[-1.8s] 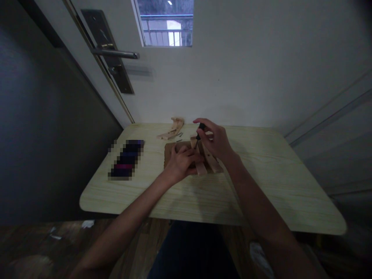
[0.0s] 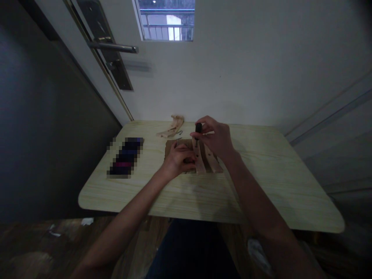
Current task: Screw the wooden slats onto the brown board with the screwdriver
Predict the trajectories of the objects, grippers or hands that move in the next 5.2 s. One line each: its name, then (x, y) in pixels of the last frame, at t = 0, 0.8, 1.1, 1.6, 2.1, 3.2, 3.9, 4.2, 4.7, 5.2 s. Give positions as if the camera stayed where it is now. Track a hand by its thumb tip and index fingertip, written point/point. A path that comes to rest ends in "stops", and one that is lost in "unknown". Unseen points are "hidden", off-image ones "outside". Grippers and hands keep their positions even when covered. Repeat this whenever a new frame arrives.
right hand: (189, 134)/(194, 126) (191, 132)/(201, 130) (197, 128)/(188, 121) (190, 131)/(201, 130) (194, 131)/(196, 128) (197, 129)/(196, 131) (203, 130)/(200, 130) (200, 132)/(199, 131) (193, 134)/(191, 128) (194, 134)/(202, 134)

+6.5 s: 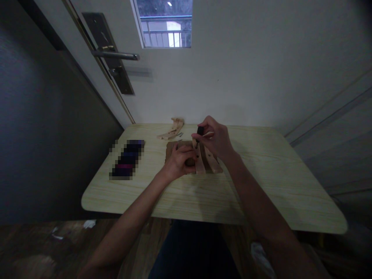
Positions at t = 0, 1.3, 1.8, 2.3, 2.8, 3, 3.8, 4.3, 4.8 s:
black-handled screwdriver: (199, 136) (197, 136) (200, 136) (212, 123) (218, 125) (217, 124) (212, 132) stops
left hand: (196, 168)/(195, 162) (196, 168)/(195, 162) (196, 167)/(195, 162) (196, 167)/(194, 162) (186, 163)/(196, 160) (187, 148)/(190, 147) (194, 138)/(198, 134) stops
right hand: (191, 138)/(201, 131) (195, 133)/(187, 127) (192, 140)/(202, 134) (209, 123)/(208, 122) (212, 121)/(212, 124) (211, 122)/(212, 126) (207, 137)/(207, 135) stops

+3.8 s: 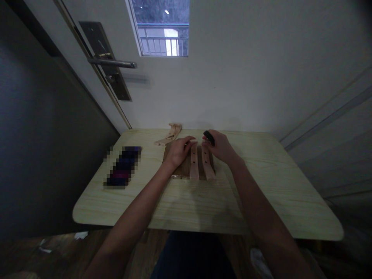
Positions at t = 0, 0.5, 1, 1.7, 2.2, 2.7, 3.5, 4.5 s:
black-handled screwdriver: (210, 139) (209, 139) (209, 138) (217, 133) (218, 133) (217, 134) (218, 133) (214, 140)
left hand: (192, 144)/(196, 140) (192, 144)/(195, 139) (191, 144)/(194, 140) (173, 138)/(177, 136) (180, 142)/(179, 137) (177, 136)/(179, 130) (177, 135)/(180, 131) (196, 157)/(199, 156)
right hand: (204, 143)/(205, 142) (204, 142)/(204, 141) (204, 143)/(206, 141) (208, 129)/(210, 134) (219, 123)/(214, 133) (217, 124)/(213, 135) (218, 125)/(213, 134) (214, 131)/(210, 141)

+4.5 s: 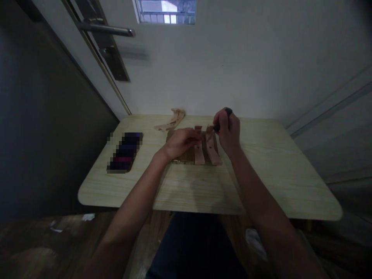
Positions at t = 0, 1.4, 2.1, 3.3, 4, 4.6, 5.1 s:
black-handled screwdriver: (220, 122) (222, 123) (209, 128) (203, 139) (203, 140) (203, 140) (205, 137)
left hand: (199, 142)/(203, 142) (198, 149)/(200, 147) (198, 149)/(198, 142) (197, 148)/(193, 145) stops
right hand: (222, 111)/(216, 124) (225, 111)/(217, 124) (204, 124)/(205, 129) (196, 143)/(197, 144) (197, 144)/(198, 147) (197, 144)/(196, 147) (194, 141)/(198, 142)

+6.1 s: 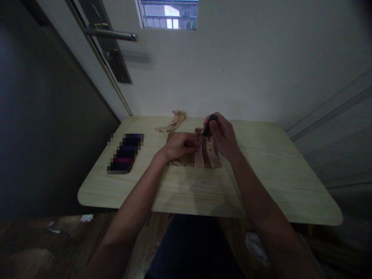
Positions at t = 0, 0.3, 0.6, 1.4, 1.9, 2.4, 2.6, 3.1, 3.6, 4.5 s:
right hand: (210, 121)/(206, 127) (211, 125)/(202, 123) (213, 126)/(206, 119) (210, 130)/(203, 116) (202, 132)/(208, 119) (209, 127)/(208, 116) (204, 129)/(207, 111) (208, 128)/(203, 117) (205, 130)/(204, 118) (208, 130)/(205, 118)

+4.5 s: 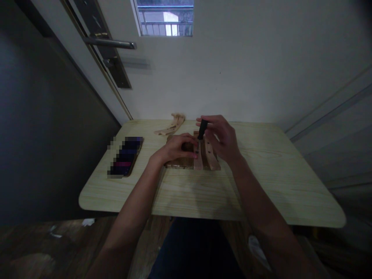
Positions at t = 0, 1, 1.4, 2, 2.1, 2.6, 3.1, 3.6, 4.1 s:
right hand: (206, 132)/(202, 120) (200, 133)/(198, 122) (203, 132)/(196, 120) (201, 135)/(198, 122) (203, 134)/(197, 121) (199, 136)/(200, 123) (201, 135)/(196, 121) (197, 135)/(197, 122) (202, 134)/(198, 121)

